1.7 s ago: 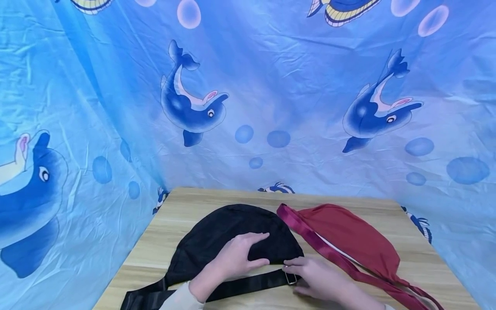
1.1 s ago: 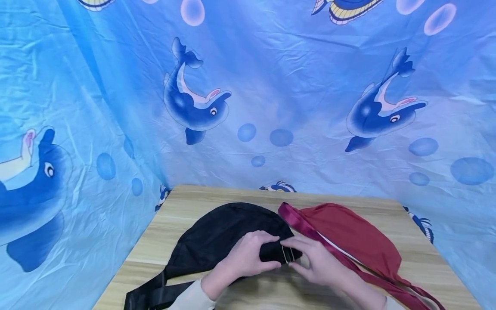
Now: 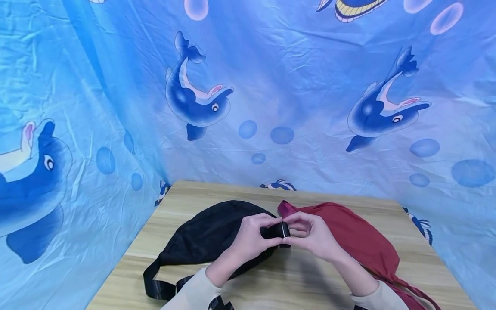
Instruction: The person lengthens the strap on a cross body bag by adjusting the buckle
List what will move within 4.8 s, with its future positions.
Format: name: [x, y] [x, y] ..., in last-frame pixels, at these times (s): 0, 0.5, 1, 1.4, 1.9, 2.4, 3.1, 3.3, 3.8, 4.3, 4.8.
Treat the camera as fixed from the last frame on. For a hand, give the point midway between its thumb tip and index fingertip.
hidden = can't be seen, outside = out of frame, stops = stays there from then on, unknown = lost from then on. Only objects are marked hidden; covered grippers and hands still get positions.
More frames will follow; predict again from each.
left hand: [281, 230] [284, 233] [286, 238] [285, 228] [286, 225] [281, 222] [285, 227] [282, 225] [281, 229] [281, 228] [274, 222]
right hand: [280, 233] [281, 235] [283, 238] [285, 229] [287, 224] [286, 217] [284, 222] [289, 217] [283, 219] [284, 216] [276, 227]

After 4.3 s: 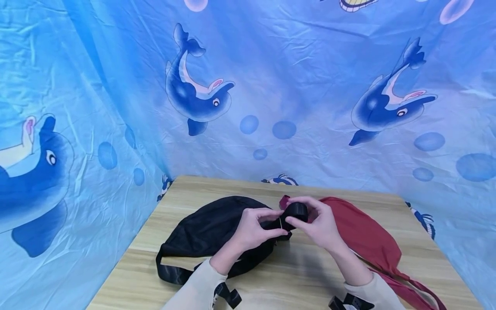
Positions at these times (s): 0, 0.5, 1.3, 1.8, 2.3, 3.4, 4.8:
left hand: [282, 224] [276, 217] [278, 217] [277, 216] stops
right hand: [285, 212] [277, 223] [279, 228] [280, 231] [277, 235] [281, 218] [280, 206]

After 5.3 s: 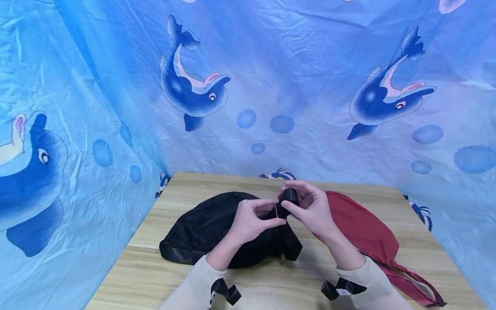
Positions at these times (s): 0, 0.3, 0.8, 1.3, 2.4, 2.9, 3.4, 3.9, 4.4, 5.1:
left hand: [280, 212] [279, 211] [271, 204] [272, 204] [271, 203] [274, 212] [274, 211] [273, 208] stops
right hand: [280, 195] [276, 194] [269, 218] [271, 215] [276, 209] [274, 212] [276, 211] [278, 205] [272, 202] [276, 192]

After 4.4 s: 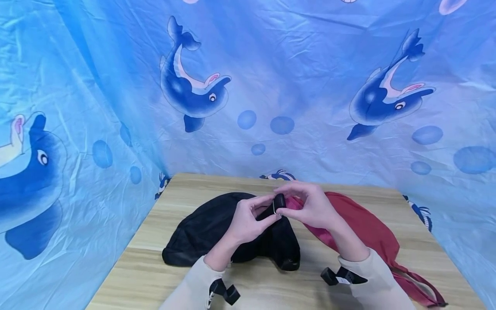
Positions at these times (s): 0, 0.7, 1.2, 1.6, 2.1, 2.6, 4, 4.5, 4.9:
left hand: [276, 208] [275, 206] [271, 200] [270, 199] [275, 204] stops
right hand: [273, 202] [278, 192] [268, 219] [271, 228] [272, 223] [277, 212] [273, 200] [272, 194] [273, 195]

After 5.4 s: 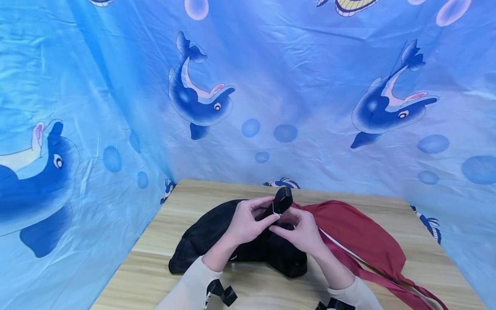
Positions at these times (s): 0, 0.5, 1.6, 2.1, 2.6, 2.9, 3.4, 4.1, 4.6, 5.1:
left hand: [274, 208] [273, 205] [276, 207] [279, 214] [283, 219] [281, 218] [279, 215] [277, 210] stops
right hand: [267, 221] [272, 223] [278, 239] [279, 214] [283, 218] [281, 215] [278, 207] [281, 198] [271, 218] [278, 223]

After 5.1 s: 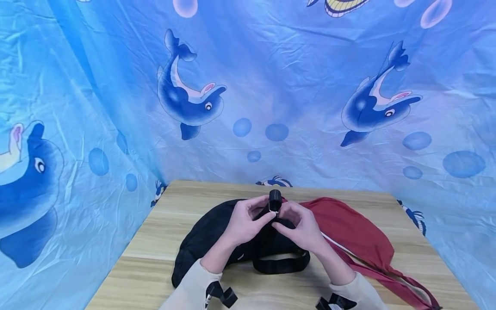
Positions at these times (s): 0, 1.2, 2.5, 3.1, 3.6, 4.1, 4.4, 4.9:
right hand: [272, 221] [269, 208] [276, 197] [275, 191] [263, 215] [269, 220] [269, 227] [269, 230]

